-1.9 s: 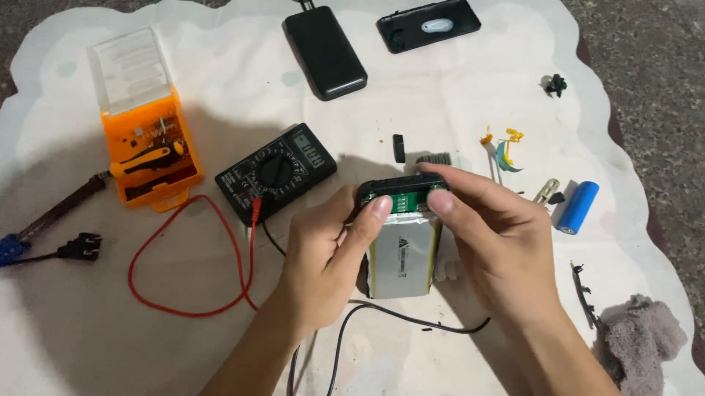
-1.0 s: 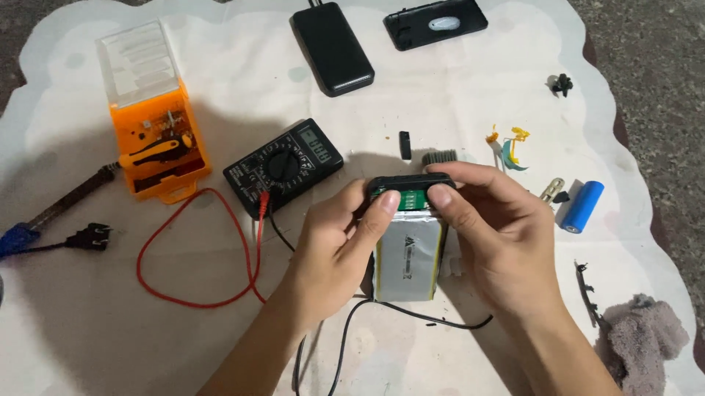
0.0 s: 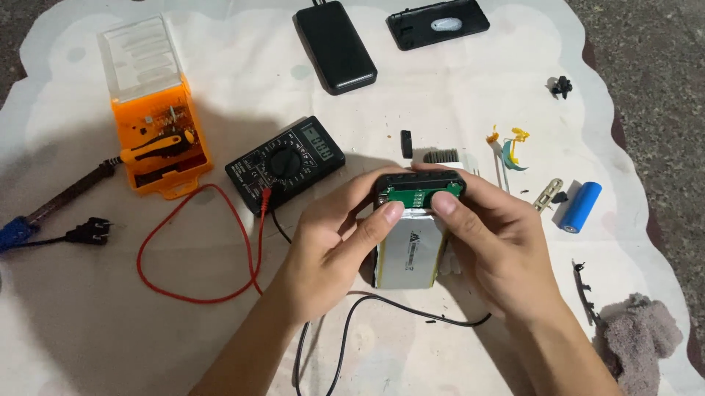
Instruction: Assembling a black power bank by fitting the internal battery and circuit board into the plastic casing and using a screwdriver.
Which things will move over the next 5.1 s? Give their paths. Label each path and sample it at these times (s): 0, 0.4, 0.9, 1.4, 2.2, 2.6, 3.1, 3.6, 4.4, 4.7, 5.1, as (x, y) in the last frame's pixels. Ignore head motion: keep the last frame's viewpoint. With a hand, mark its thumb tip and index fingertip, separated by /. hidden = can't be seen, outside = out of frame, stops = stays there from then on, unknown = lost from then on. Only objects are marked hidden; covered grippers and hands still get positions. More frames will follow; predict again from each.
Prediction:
open black power bank with battery and circuit board: (413, 229) (417, 223) (413, 221) (414, 222) (417, 225) (413, 222) (414, 225) (394, 205) (390, 212) stops
blue-handled screwdriver: (506, 184) (506, 184) (506, 184) (506, 184) (506, 184) (509, 205) (511, 219) (527, 196) (479, 234) (470, 240) (468, 264)
left hand: (400, 207)/(424, 172) (409, 212)/(425, 175) (406, 197)/(421, 169) (407, 198)/(420, 170) (406, 210)/(419, 168) (393, 196)/(410, 165) (427, 224)/(423, 191) (406, 217)/(400, 175) (414, 214)/(415, 163) (411, 214)/(416, 163) (410, 214)/(409, 166)
right hand: (441, 201)/(422, 169) (439, 198)/(420, 173) (440, 193)/(415, 164) (442, 195)/(415, 162) (447, 198)/(427, 162) (469, 193)/(455, 158) (490, 211)/(511, 188) (519, 177)/(511, 158) (444, 215)/(435, 254) (438, 221)/(415, 245) (429, 215)/(399, 247)

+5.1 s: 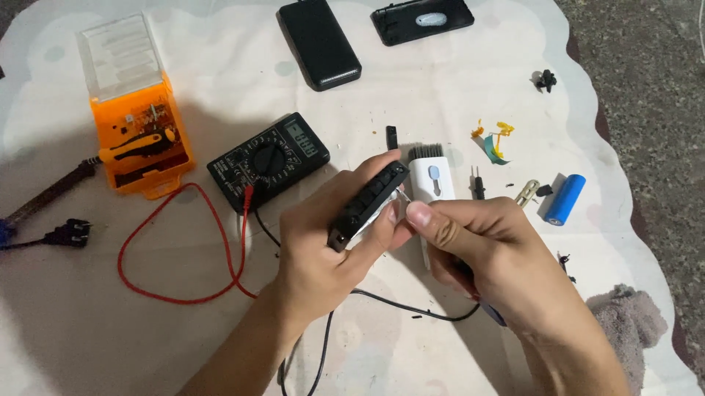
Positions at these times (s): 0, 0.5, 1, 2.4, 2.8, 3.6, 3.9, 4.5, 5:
open black power bank with battery and circuit board: (368, 206) (364, 215) (365, 225) (371, 222) (370, 223) (360, 226) (357, 225) stops
blue-handled screwdriver: (449, 255) (449, 222) (453, 221) (523, 222) (520, 200) (500, 197) (493, 196) (509, 172) (480, 203)
left hand: (393, 207)/(392, 159) (393, 197)/(393, 182) (345, 188)/(386, 194) (364, 185)/(373, 174) (361, 182)/(373, 176) (355, 183)/(353, 191) (355, 173)/(346, 198) (343, 168)/(364, 173) (344, 179)/(373, 167)
right hand: (414, 208)/(386, 241) (420, 188)/(401, 238) (416, 192)/(412, 248) (438, 186)/(491, 245) (426, 181)/(489, 225) (476, 185)/(465, 209) (434, 196)/(492, 238) (463, 155)/(497, 204) (441, 201)/(456, 228)

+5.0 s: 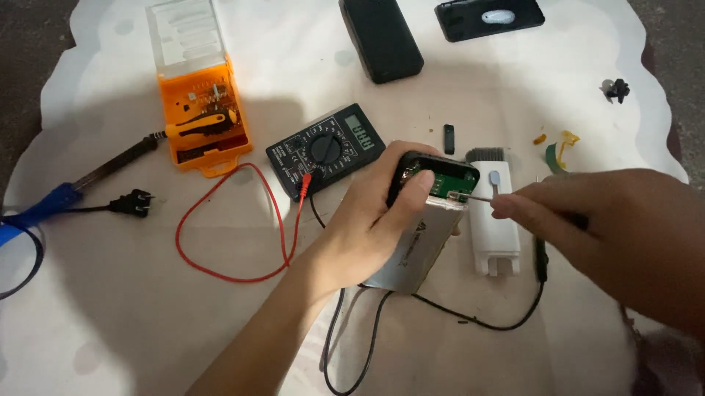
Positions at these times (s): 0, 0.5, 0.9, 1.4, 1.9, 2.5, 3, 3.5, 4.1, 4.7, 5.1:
open black power bank with battery and circuit board: (422, 222) (421, 224) (421, 222) (421, 229) (418, 230) (419, 226) (427, 225) (434, 232) (454, 231) (458, 239) (458, 243)
blue-handled screwdriver: (551, 213) (552, 207) (567, 203) (548, 220) (589, 234) (602, 236) (540, 208) (544, 198) (557, 214) (569, 231) (557, 238)
left hand: (425, 175)/(445, 165) (426, 176)/(440, 172) (424, 165)/(424, 185) (427, 178)/(436, 173) (416, 176)/(427, 170) (422, 168)/(415, 189) (430, 177)/(435, 170) (433, 187)/(454, 168) (444, 193)/(466, 170) (452, 211)/(467, 217) (453, 224)/(480, 197)
right hand: (506, 206)/(517, 236) (505, 196)/(522, 237) (509, 188)/(535, 239) (490, 198)/(516, 240) (482, 214)/(541, 247) (519, 199)/(558, 243) (471, 196)/(473, 185) (472, 194)/(474, 183) (490, 198)/(489, 179) (494, 216)/(501, 193) (488, 220)/(498, 196)

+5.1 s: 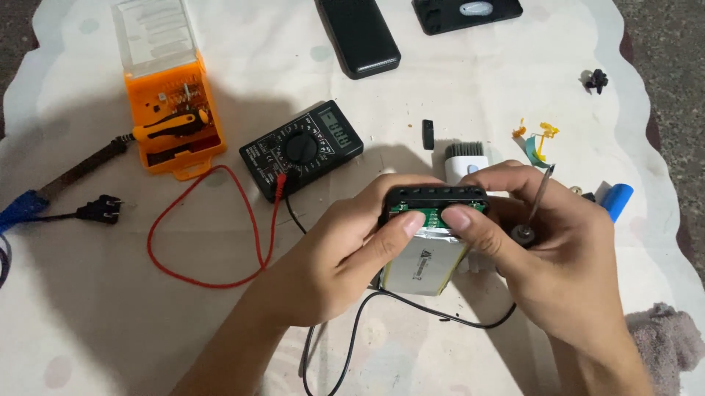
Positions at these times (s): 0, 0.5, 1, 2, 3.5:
open black power bank with battery and circuit board: (426, 240) (430, 242) (434, 246) (420, 249) (421, 211)
left hand: (414, 221)/(445, 192) (415, 222)/(442, 176) (412, 221)/(440, 208) (408, 207)/(390, 240) (411, 202)/(417, 181)
right hand: (457, 216)/(468, 191) (457, 214)/(466, 198) (453, 211)/(478, 211) (440, 226)/(463, 224) (464, 208)/(462, 189)

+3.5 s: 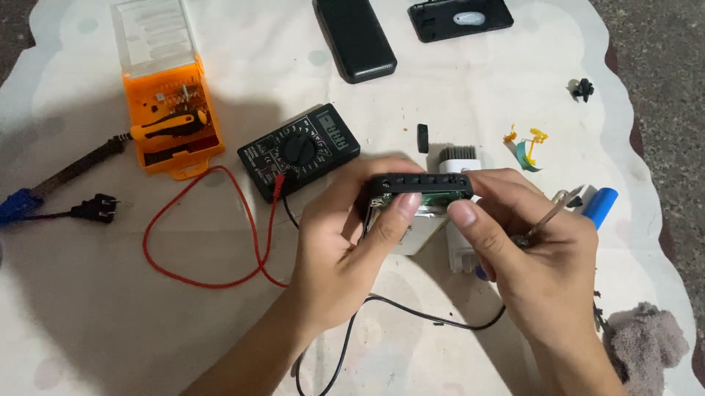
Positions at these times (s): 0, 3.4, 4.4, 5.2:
open black power bank with battery and circuit board: (418, 209) (414, 202) (422, 213) (457, 239)
blue-handled screwdriver: (524, 239) hidden (532, 254) (582, 277)
left hand: (408, 199)/(414, 179) (403, 185)/(413, 157) (400, 194)/(432, 161) (442, 253)/(467, 207)
right hand: (459, 207)/(457, 189) outside (497, 223)/(478, 254) (533, 242)/(528, 321)

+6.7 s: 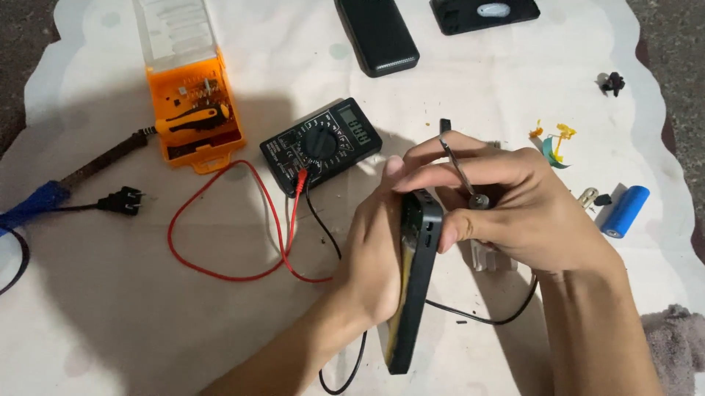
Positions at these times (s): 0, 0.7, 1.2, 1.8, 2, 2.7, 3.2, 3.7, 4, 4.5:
open black power bank with battery and circuit board: (415, 275) (410, 273) (386, 221) (425, 182) (433, 184) (442, 177) (438, 195) (438, 204) stops
blue-handled screwdriver: (477, 199) (465, 200) (478, 205) (493, 182) (502, 179) (513, 174) (508, 184) (510, 188) (507, 190) (507, 193)
left hand: (406, 177)/(455, 179) (376, 162)/(444, 205) (338, 136)/(359, 174) (417, 159)/(424, 166) (424, 163)/(436, 152) (423, 164)/(440, 157) (404, 177)/(405, 140) (404, 174)/(409, 149) (407, 181)/(412, 149) (400, 190)/(406, 151)
right hand: (434, 237)/(403, 182) (426, 228)/(396, 187) (410, 233)/(406, 201) (437, 166)/(442, 186) (442, 162)/(456, 188) (448, 160)/(472, 185) (443, 180)/(458, 197) (443, 189)/(487, 211) (441, 190)/(479, 212) (439, 195)/(473, 213)

